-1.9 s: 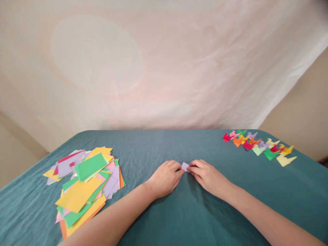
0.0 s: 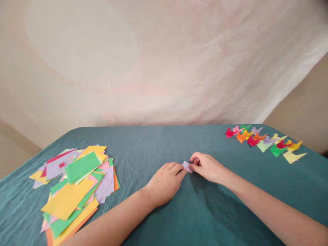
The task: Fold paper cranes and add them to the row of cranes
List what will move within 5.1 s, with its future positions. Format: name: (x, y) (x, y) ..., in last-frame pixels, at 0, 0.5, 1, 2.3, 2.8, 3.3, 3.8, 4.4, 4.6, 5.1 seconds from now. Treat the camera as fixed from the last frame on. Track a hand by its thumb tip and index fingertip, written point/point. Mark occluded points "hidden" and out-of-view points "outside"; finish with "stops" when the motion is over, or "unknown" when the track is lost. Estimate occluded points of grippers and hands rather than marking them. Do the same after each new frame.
left hand: (182, 180)/(189, 174) (182, 180)/(188, 174) (182, 180)/(188, 174) (183, 177)/(185, 173) (180, 176)/(187, 173) (181, 178)/(187, 173) (178, 178)/(184, 174) (176, 177)/(179, 173) (173, 173)/(178, 169) (180, 178)/(187, 173)
right hand: (191, 166)/(191, 164) (190, 168)/(193, 168) (194, 171)/(189, 168) (198, 181)/(189, 172) stops

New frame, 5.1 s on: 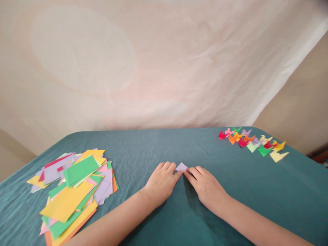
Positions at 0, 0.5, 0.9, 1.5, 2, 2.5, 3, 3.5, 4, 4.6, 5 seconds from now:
small lavender folded origami paper: (181, 167) (182, 168) (182, 168) (183, 168) (183, 168) (183, 169) (180, 170) (178, 170) (180, 172) (181, 173) (182, 176)
left hand: (176, 178)/(183, 173) (174, 177)/(178, 174) (170, 174)/(175, 174) (178, 178)/(184, 172) (178, 178)/(184, 172) (178, 179)/(185, 173) (177, 174)/(182, 161) (180, 177)/(181, 161) (183, 177)/(185, 169) stops
right hand: (193, 179)/(185, 173) (194, 180)/(187, 175) (196, 180)/(187, 174) (196, 180)/(186, 173) (199, 174)/(189, 171) (185, 172)/(189, 170) (186, 170)/(187, 169) (182, 171)/(182, 174) (184, 168)/(184, 175) (186, 170)/(186, 170) (188, 173)/(186, 175)

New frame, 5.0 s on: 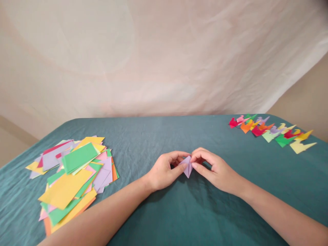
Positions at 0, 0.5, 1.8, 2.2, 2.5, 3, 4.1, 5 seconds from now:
left hand: (189, 165)/(191, 157) (187, 164)/(190, 156) (185, 162)/(188, 155) (182, 165)/(185, 165) (183, 167)/(186, 168) (185, 168)/(187, 169) (187, 170)/(188, 171) (187, 174)/(188, 171)
right hand: (195, 163)/(193, 166) (197, 169)/(195, 170) (193, 165)/(194, 169) (195, 163)/(195, 165) (195, 163)/(193, 165) (198, 171)/(194, 171) (195, 164)/(195, 167) (195, 164)/(193, 162)

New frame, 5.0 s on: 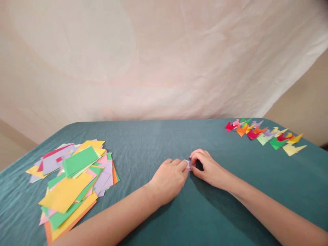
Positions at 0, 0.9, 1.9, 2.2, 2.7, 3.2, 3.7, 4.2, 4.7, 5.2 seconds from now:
small lavender folded origami paper: (188, 165) (187, 164) (189, 166) (189, 166) (187, 166) (186, 166) (188, 166) (191, 171) (195, 172) (189, 168)
left hand: (185, 176)/(187, 174) (184, 180)/(188, 174) (183, 180)/(182, 181) (181, 175)/(181, 179) (186, 174)/(191, 158) (186, 173)/(190, 159) (185, 169)/(190, 166) (188, 173)/(191, 172) (185, 172)/(192, 171) (183, 169)/(186, 169)
right hand: (193, 166)/(192, 165) (199, 178)/(189, 172) (206, 179)/(193, 170) (205, 176)/(193, 169) (196, 170)/(192, 162) (193, 175)/(190, 167) (196, 168)/(191, 168) (196, 171)/(190, 172) (200, 173)/(193, 173) (200, 172)/(192, 172)

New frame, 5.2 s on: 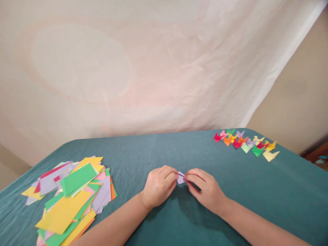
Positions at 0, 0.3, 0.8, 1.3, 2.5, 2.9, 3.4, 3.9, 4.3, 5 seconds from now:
left hand: (176, 179)/(179, 180) (176, 179)/(181, 171) (174, 176)/(179, 173) (180, 182)/(180, 180) (179, 176)/(182, 173) (177, 173)/(180, 169) (187, 191)/(184, 173) (188, 195)/(184, 173) stops
right hand: (190, 181)/(184, 181) (193, 177)/(187, 179) (183, 174)/(180, 176) (185, 177)/(182, 178) (185, 172)/(185, 175) (185, 172)/(185, 175) (186, 172)/(186, 175) (188, 173)/(188, 175) (193, 173)/(183, 172) (192, 180)/(180, 177)

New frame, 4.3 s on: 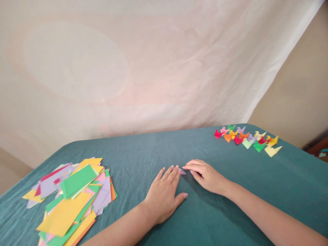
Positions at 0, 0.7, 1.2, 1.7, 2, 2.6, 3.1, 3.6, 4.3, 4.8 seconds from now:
left hand: (188, 195)/(184, 172) (188, 194)/(184, 172) (188, 195)/(184, 172) (187, 194)/(182, 173) (186, 195)/(182, 174) (176, 183)/(179, 180) (175, 178)/(177, 179) (175, 171)/(179, 167) stops
right hand: (193, 171)/(183, 171) (193, 178)/(181, 175) unknown

